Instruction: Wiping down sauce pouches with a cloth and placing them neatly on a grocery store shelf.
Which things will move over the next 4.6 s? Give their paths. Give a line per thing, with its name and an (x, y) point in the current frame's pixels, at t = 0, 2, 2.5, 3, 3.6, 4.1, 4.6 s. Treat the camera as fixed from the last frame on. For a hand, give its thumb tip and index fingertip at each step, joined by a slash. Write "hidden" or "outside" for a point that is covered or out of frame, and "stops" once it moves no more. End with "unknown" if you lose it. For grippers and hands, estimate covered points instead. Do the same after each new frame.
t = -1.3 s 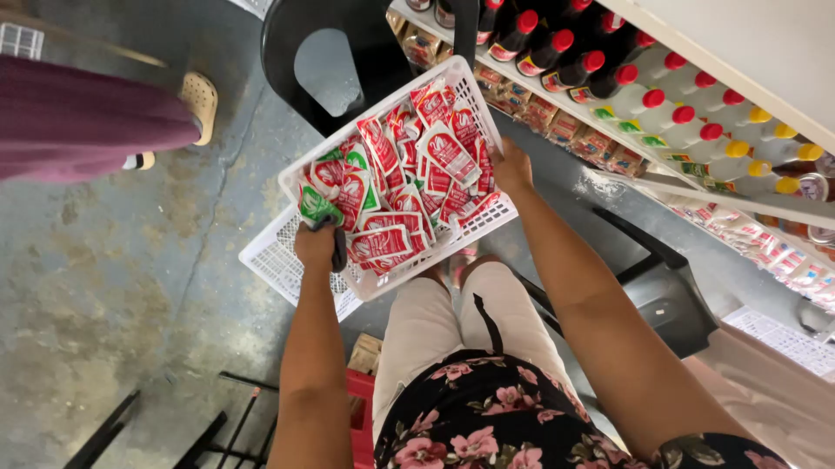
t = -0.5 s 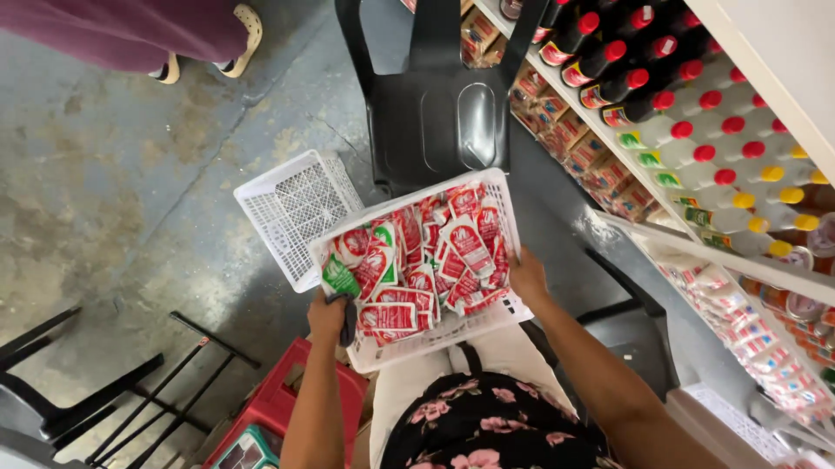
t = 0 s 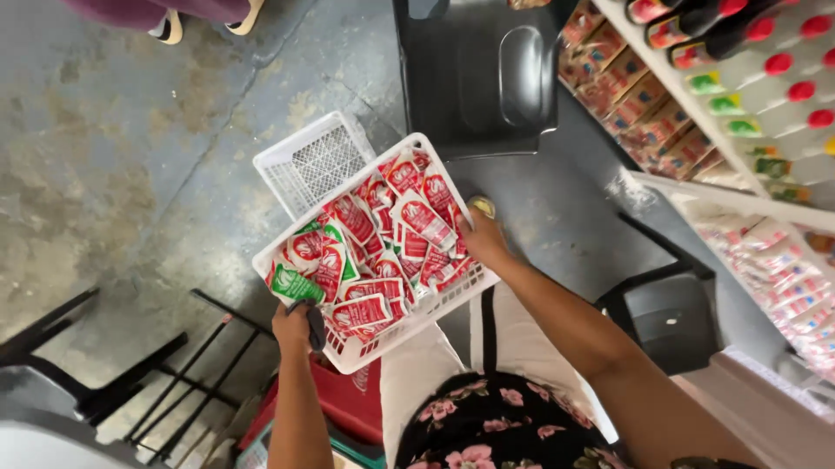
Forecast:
white plastic basket of sauce pouches: (374, 254) (320, 249) (316, 258) (339, 268) (350, 268) (369, 236) (382, 233)
black plastic chair: (476, 68) (515, 193) (549, 281) (558, 302) (551, 344) (570, 250) (570, 250)
dark gray cloth: (314, 324) (359, 291) (347, 297) (323, 307) (310, 316) (311, 312) (304, 313)
left hand: (306, 306)/(300, 297) (366, 278)/(353, 256) (358, 274)/(352, 252) (337, 278)/(330, 261) (316, 290)/(290, 278) (310, 288)/(300, 288) (313, 290)/(304, 278)
right hand: (458, 219)/(461, 213) (646, 121)/(672, 121) (694, 304)/(740, 336) (721, 375)/(725, 398) (593, 439)/(611, 453) (432, 221)/(445, 208) (454, 218)/(459, 214)

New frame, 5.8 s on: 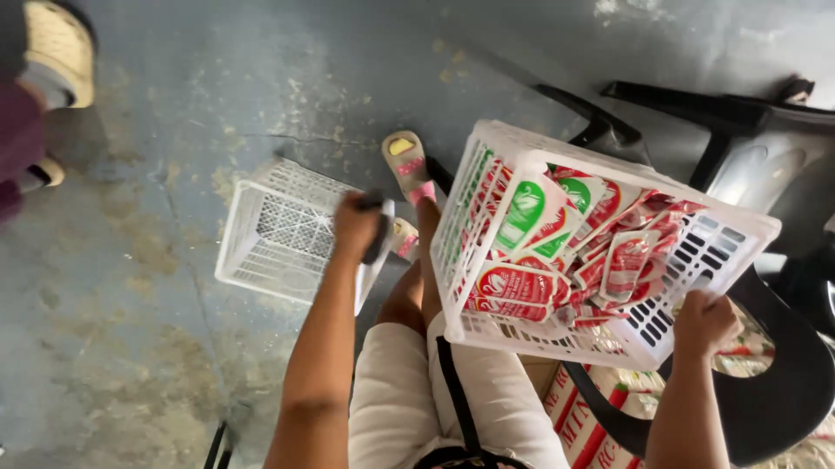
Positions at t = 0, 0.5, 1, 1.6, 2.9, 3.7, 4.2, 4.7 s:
white plastic basket of sauce pouches: (581, 248) (586, 287) (578, 300) (554, 304) (454, 146) (435, 79) (433, 78) (415, 73)
empty white plastic basket: (298, 237) (279, 235) (292, 69) (327, 46) (327, 46) hidden hidden hidden
black plastic chair: (711, 378) (711, 378) (711, 378) (711, 378) (711, 378) (711, 378) (711, 378) (703, 331)
dark gray cloth: (376, 227) (362, 245) (267, 212) (309, 193) (370, 183) (350, 122) (342, 119) (316, 110)
left hand: (381, 206)/(375, 202) (322, 207)/(334, 221) (253, 185)/(261, 184) (296, 162)/(304, 159) (378, 147)/(347, 150) (364, 66)/(330, 71) (356, 59)/(319, 56) (345, 47)/(296, 47)
right hand: (700, 293)/(701, 300) (712, 326)/(704, 325) (694, 336)/(691, 344) (681, 333)/(681, 344) (668, 148)/(665, 165) (624, 171)/(646, 143) (620, 306)/(670, 313) (721, 445)/(687, 452)

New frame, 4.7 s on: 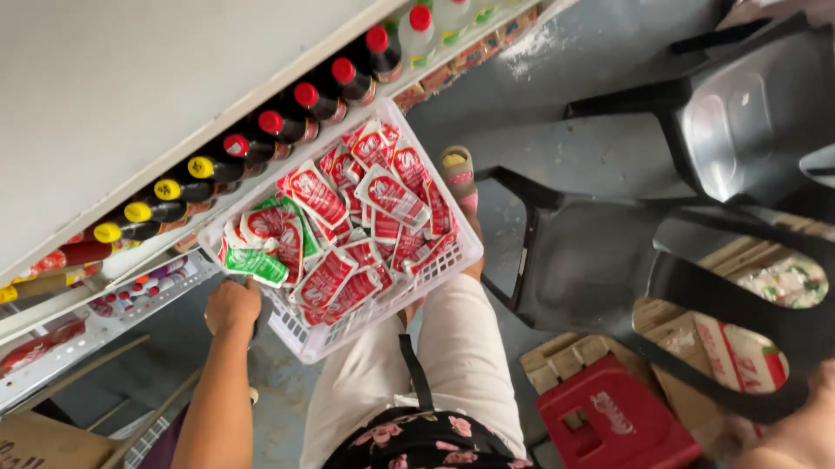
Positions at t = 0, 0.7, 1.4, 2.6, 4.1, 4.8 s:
white plastic basket of sauce pouches: (342, 232) (338, 252) (331, 257) stops
black plastic chair: (607, 267) (538, 262) hidden hidden hidden hidden
dark gray cloth: (258, 310) (270, 327) (290, 241) (379, 262) (378, 107) outside
red and white sauce pouch: (393, 198) (393, 198) (333, 227) (385, 206) (410, 12) outside
left hand: (250, 277)/(236, 291) (253, 298)/(238, 313) (280, 213)/(269, 209) (402, 258)/(378, 252) (384, 70)/(389, 58) outside
right hand: (823, 347)/(807, 376) (594, 343)/(603, 370) (337, 213)/(331, 207) (394, 207)/(363, 199) (448, 16)/outside outside

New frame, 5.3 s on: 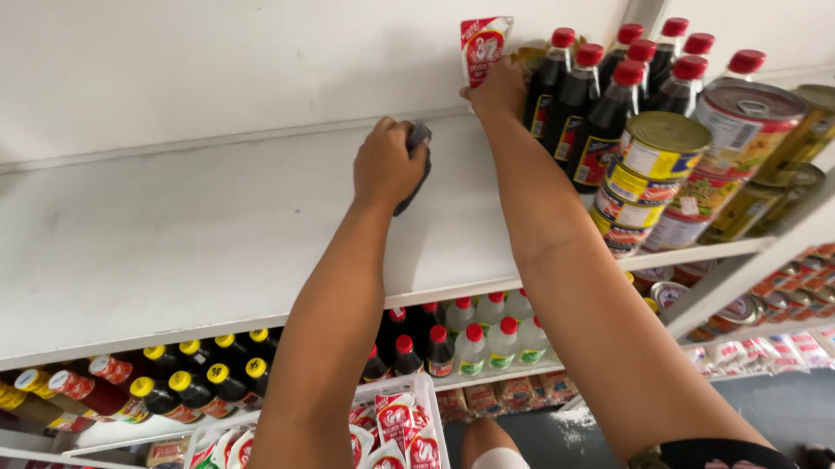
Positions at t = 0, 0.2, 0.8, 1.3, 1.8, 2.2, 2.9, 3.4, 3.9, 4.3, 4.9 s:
dark gray cloth: (415, 156) (425, 151) (426, 154) (422, 155) (386, 329) (360, 456) outside (390, 451) outside outside outside
red and white sauce pouch: (384, 459) (384, 459) (384, 459) (384, 459) (384, 459) (384, 459) (400, 461) (429, 420) (455, 369) (470, 426) (477, 376)
right hand: (462, 88)/(503, 62) (457, 95)/(494, 73) (458, 103)/(492, 81) (458, 103)/(498, 79) (456, 182)/(473, 174) (401, 408)/(407, 381) (421, 427)/(406, 412) (449, 405)/(412, 404) (480, 380)/(452, 365) (489, 414)/(459, 430) (521, 359)/(511, 371)

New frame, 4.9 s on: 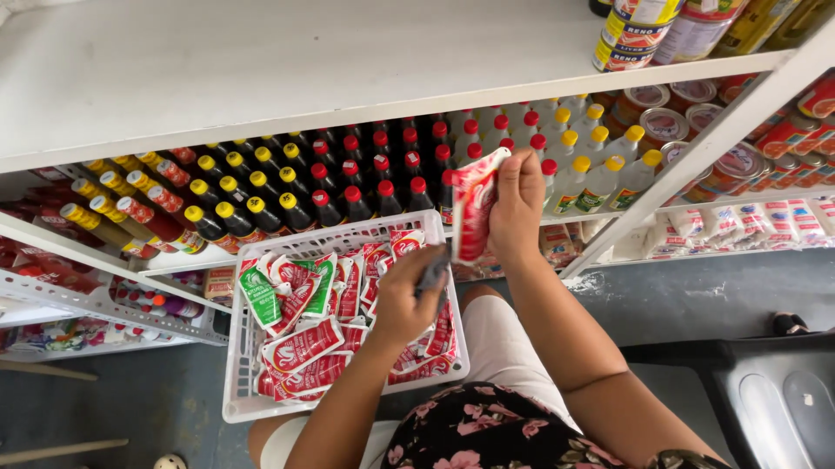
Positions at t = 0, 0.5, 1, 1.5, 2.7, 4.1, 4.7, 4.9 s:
dark gray cloth: (433, 271) (422, 203) (473, 6) outside outside (349, 306) (375, 305) (370, 287)
red and white sauce pouch: (475, 206) (463, 182) outside outside outside hidden hidden hidden
red and white sauce pouch: hidden (403, 288) (403, 288) (403, 288) (403, 288) (403, 288) (403, 307) (401, 274)
left hand: (444, 275)/(444, 250) (431, 181)/(435, 171) outside outside outside (357, 289)/(351, 279) (376, 285)/(379, 287) (364, 264)/(373, 264)
right hand: (513, 159)/(503, 175) (497, 148)/(494, 152) (478, 59)/outside outside outside (385, 258)/(383, 248) (391, 273)/(387, 262) (389, 279)/(388, 236)

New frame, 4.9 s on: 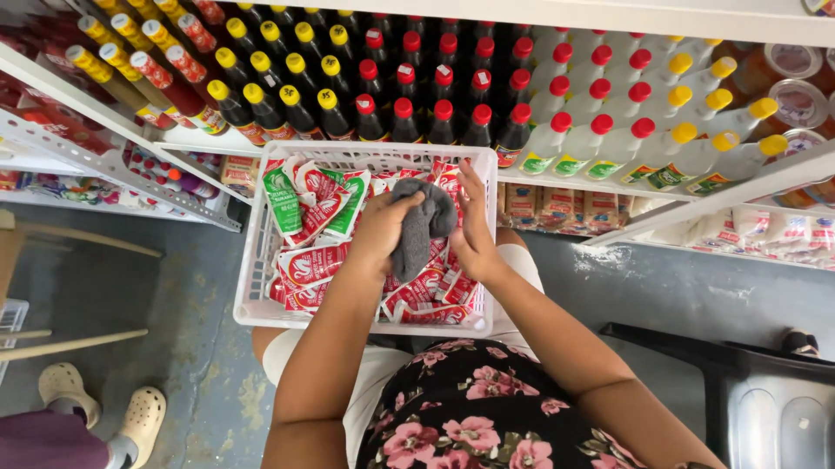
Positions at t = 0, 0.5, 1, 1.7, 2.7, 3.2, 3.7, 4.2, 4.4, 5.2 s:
dark gray cloth: (420, 225) (441, 168) (482, 210) (485, 189) (514, 196) (642, 54) outside outside outside outside
red and white sauce pouch: (451, 215) (454, 222) (487, 172) (515, 216) (547, 157) (669, 58) outside outside outside outside
left hand: (421, 199)/(430, 200) (460, 179)/(457, 147) (499, 242)/(512, 206) (493, 209)/(496, 169) (533, 192)/(547, 157) (674, 28)/(696, 1) outside outside outside outside
right hand: (448, 225)/(458, 175) (489, 200)/(458, 178) (555, 185)/(495, 158) (510, 180)/(492, 180) (602, 130)/(575, 143) (604, 111)/(757, 43) outside outside outside outside

